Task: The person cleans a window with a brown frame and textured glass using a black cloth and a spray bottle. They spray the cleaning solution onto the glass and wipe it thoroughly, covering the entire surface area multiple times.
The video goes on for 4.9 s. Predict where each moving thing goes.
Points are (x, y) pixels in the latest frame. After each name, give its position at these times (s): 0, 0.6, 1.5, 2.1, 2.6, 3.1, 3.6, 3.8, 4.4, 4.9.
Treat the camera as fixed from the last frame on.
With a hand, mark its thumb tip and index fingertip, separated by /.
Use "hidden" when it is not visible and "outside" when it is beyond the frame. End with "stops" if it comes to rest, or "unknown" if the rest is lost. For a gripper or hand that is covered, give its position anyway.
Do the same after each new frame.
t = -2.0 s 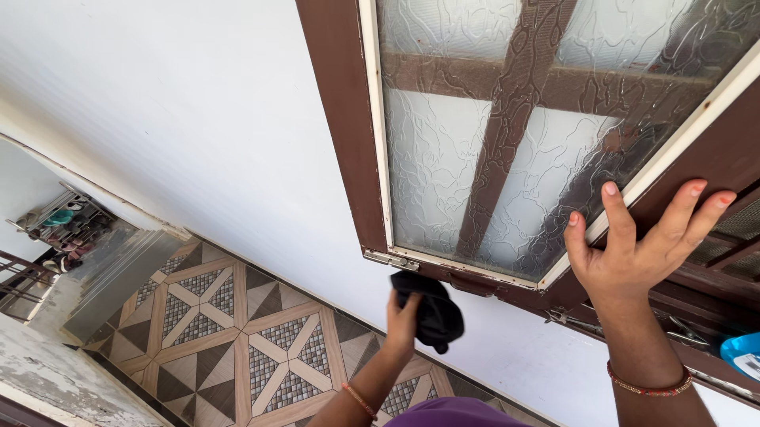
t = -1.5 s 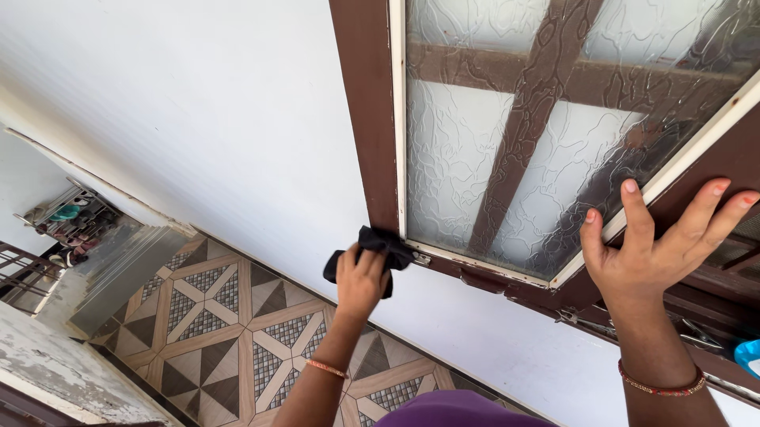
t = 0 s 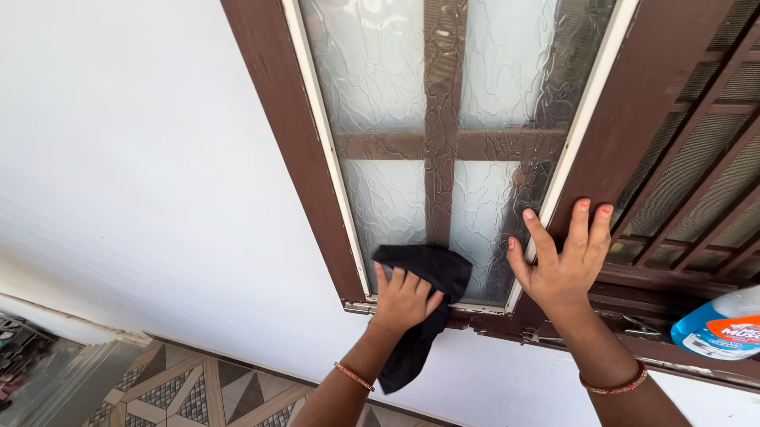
black cloth: (425, 291) (488, 305) (455, 352) (485, 344) (521, 301) (535, 301) (605, 311) (575, 314) (627, 340) (579, 368)
left hand: (444, 291)/(429, 270) (482, 270)/(493, 260) (414, 300)/(416, 297) (451, 334)/(471, 319) (502, 273)/(495, 280) (461, 255)/(465, 249) (575, 282)/(580, 264) (585, 268)/(592, 249) (604, 355)/(598, 274) (575, 350)/(562, 305)
right hand: (514, 241)/(529, 210) (520, 246)/(537, 212) (490, 319)/(474, 298) (501, 334)/(489, 289) (555, 301)/(557, 296) (565, 293)/(559, 277) (608, 307)/(618, 276) (559, 353)/(549, 306) (586, 327)/(580, 294) (611, 385)/(542, 299)

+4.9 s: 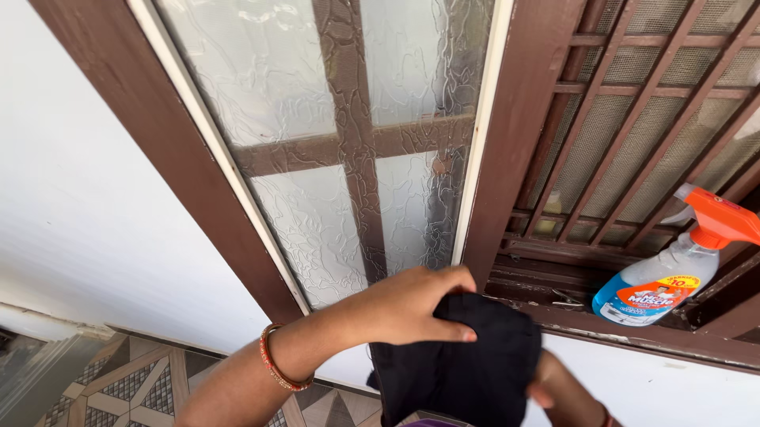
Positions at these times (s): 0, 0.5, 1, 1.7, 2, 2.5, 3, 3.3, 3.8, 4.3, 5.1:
black cloth: (463, 362) (625, 338) (281, 417) (281, 417) (281, 417) (281, 417) (385, 420) outside outside (375, 390) (437, 335)
brown-framed window shutter with textured glass: (356, 142) (356, 142) (379, 138) (378, 155) (364, 240) stops
left hand: (475, 341)/(471, 295) (191, 214)/(148, 191) (215, 226)/(256, 211) (224, 237)/(245, 219) (230, 355)/(229, 350) outside outside outside outside (361, 407)/(355, 368) (391, 370)/(380, 287)
right hand: (509, 372)/(457, 288) (402, 327)/(410, 245) (333, 257)/(332, 230) (372, 404)/(356, 394) outside outside outside outside/(374, 423) outside outside/(394, 387) (472, 332)/(459, 315)

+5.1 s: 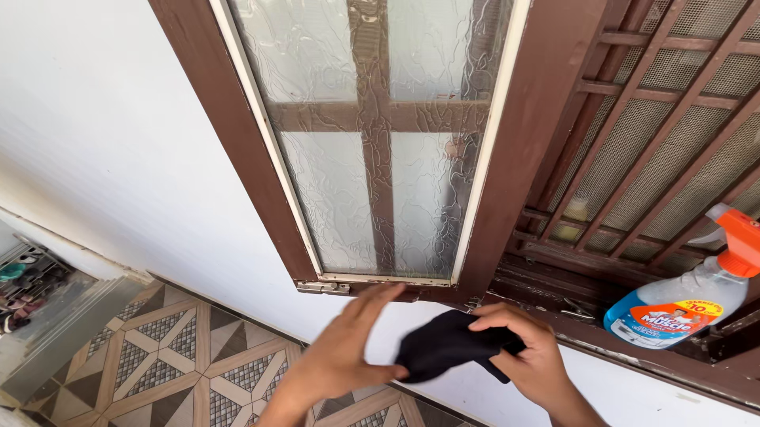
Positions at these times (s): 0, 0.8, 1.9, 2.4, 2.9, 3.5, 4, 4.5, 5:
black cloth: (451, 344) (468, 166) (366, 223) (384, 222) (506, 226) (483, 304) (513, 268) (578, 198) (527, 276)
brown-framed window shutter with textured glass: (375, 116) (414, 140) (418, 144) (416, 150) (413, 153) (397, 153) (391, 147) (381, 147) (381, 145)
left hand: (397, 371)/(397, 283) (250, 177)/(287, 172) (239, 187)/(285, 177) (247, 194)/(287, 184) (249, 204)/(286, 192) (241, 201)/(266, 185) (243, 193)/(263, 177) (239, 191)/(259, 177) (237, 192)/(258, 176)
right hand: (489, 347)/(477, 326) (410, 209)/(435, 174) (362, 244)/(337, 235) (386, 242)/(354, 236) (487, 240)/(498, 241) (458, 311)/(442, 298) (488, 279)/(479, 270) (563, 222)/(606, 197) (510, 277)/(536, 259)

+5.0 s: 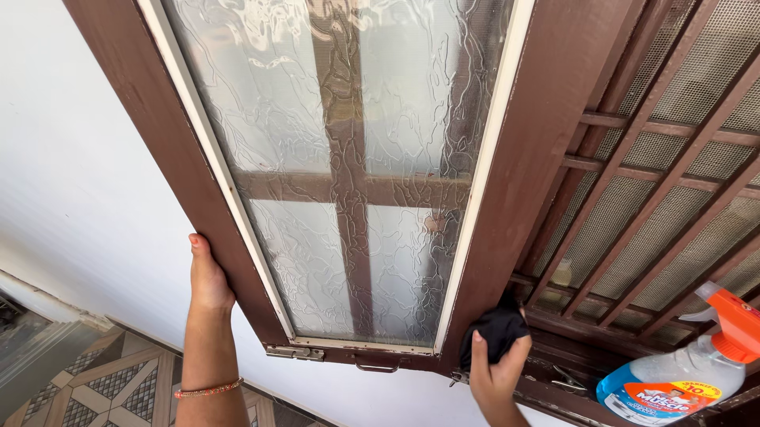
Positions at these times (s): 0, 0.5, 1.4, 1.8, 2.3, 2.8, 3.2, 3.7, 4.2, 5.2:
black cloth: (496, 332) (458, 334) (348, 256) (302, 302) (412, 353) (330, 363) (403, 328) (282, 348) (265, 281) (411, 302)
brown-framed window shutter with textured glass: (350, 187) (354, 186) (373, 186) (367, 189) (367, 191) (372, 199) (365, 194) (364, 196) (375, 193) (366, 194)
left hand: (189, 242)/(220, 219) (190, 246)/(219, 221) (201, 252)/(244, 240) (197, 253)/(241, 239) (196, 258)/(240, 241) (195, 263)/(240, 243) (193, 262)/(240, 243) (156, 273)/(238, 239) (151, 279)/(237, 239) (209, 273)/(238, 249)
right hand: (479, 330)/(505, 313) (436, 348)/(428, 337) (330, 268)/(298, 264) (268, 320)/(247, 305) (394, 370)/(375, 351) (307, 382)/(280, 366) (393, 337)/(374, 318) (263, 361)/(234, 361) (250, 297)/(207, 296) (413, 328)/(385, 318)

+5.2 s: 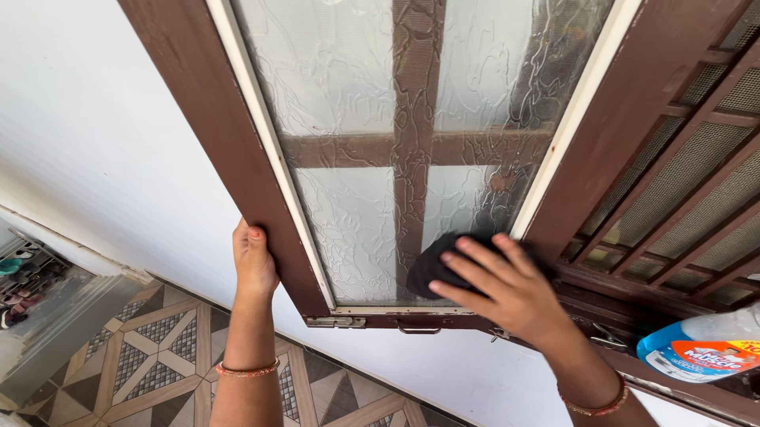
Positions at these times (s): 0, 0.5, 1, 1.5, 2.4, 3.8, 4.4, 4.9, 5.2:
black cloth: (463, 266) (501, 298) (565, 218) (669, 261) (617, 191) (506, 287) (393, 290) (353, 300) (328, 196)
brown-framed window shutter with textured glass: (412, 149) (397, 155) (395, 156) (391, 158) (403, 163) (404, 162) (416, 161) (418, 164) (425, 158)
left hand: (252, 233)/(277, 208) (249, 239)/(270, 211) (245, 239)/(268, 213) (243, 239)/(264, 213) (242, 242)/(268, 215) (247, 239)/(273, 213) (251, 240)/(276, 213) (252, 243)/(279, 217) (208, 243)/(272, 211)
right hand: (464, 292)/(437, 282) (466, 315)/(456, 304) (525, 238)/(536, 224) (643, 277)/(689, 258) (594, 222)/(642, 196) (473, 292)/(454, 284) (377, 307)/(337, 297) (334, 325)/(294, 325) (295, 238)/(258, 229)

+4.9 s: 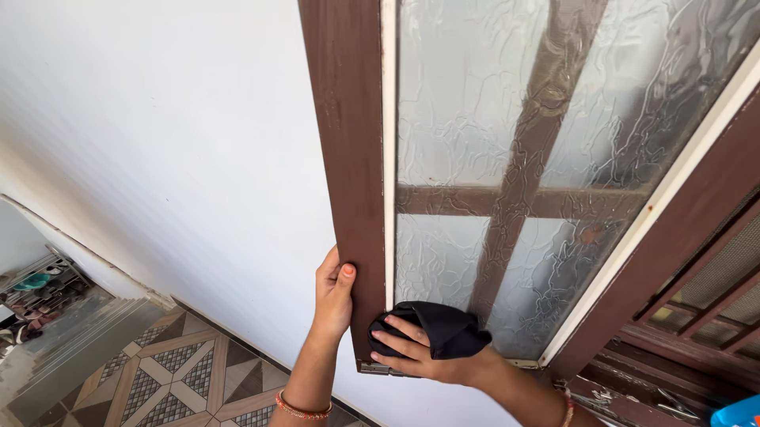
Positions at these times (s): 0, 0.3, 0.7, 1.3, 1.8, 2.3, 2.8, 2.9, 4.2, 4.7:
black cloth: (432, 331) (438, 225) (400, 318) (407, 343) (436, 336) (504, 301) (694, 267) (637, 319) (414, 320) (446, 331)
brown-framed window shutter with textured glass: (514, 200) (521, 196) (515, 197) (515, 197) (518, 189) (517, 195) (510, 196) (511, 194) (521, 192) (534, 190)
left hand: (348, 265)/(365, 241) (303, 261)/(357, 236) (287, 264)/(360, 235) (320, 258)/(362, 233) (334, 260)/(361, 250) (339, 268)/(361, 242) (343, 268)/(363, 247) (345, 268)/(361, 247) (285, 276)/(354, 262) (299, 265)/(358, 244)
right hand: (412, 355)/(373, 351) (398, 263)/(369, 252) (373, 343)/(343, 335) (396, 355)/(361, 341) (405, 345)/(387, 330) (457, 306)/(452, 291) (627, 273)/(655, 254) (580, 316)/(596, 302) (387, 338)/(351, 331) (419, 333)/(388, 322)

